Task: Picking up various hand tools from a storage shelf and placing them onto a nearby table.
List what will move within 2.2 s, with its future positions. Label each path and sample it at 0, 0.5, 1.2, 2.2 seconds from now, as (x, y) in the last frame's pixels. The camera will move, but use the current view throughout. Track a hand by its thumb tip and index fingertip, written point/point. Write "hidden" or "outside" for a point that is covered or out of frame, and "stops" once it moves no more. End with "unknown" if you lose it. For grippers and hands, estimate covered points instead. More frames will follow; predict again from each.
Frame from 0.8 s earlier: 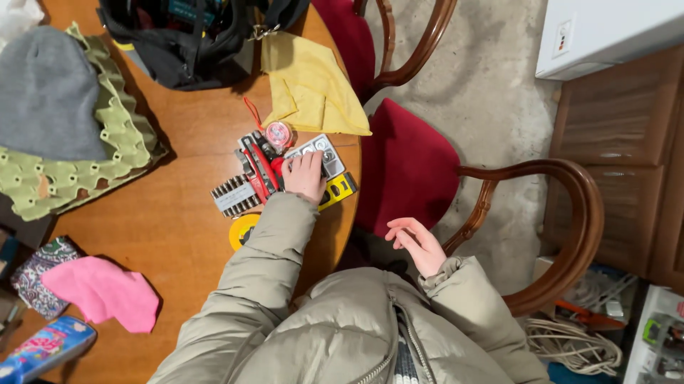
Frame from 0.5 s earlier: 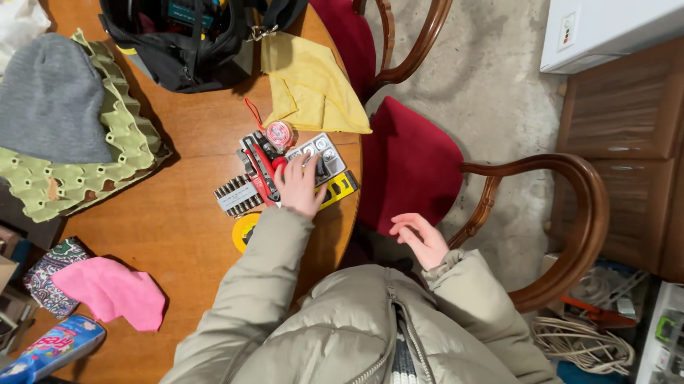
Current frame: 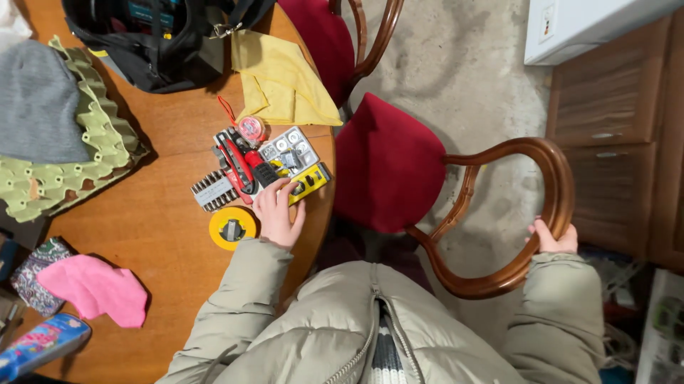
wooden chair with red seat: (411, 171) (432, 163) (460, 135) (453, 140)
left hand: (301, 203)/(297, 186) (350, 228)/(343, 210) (375, 250)/(368, 234) (259, 241)/(219, 233)
right hand: (540, 218)/(548, 217) (547, 162)/(569, 147) (601, 62)/(615, 42) (371, 215)/(359, 195)

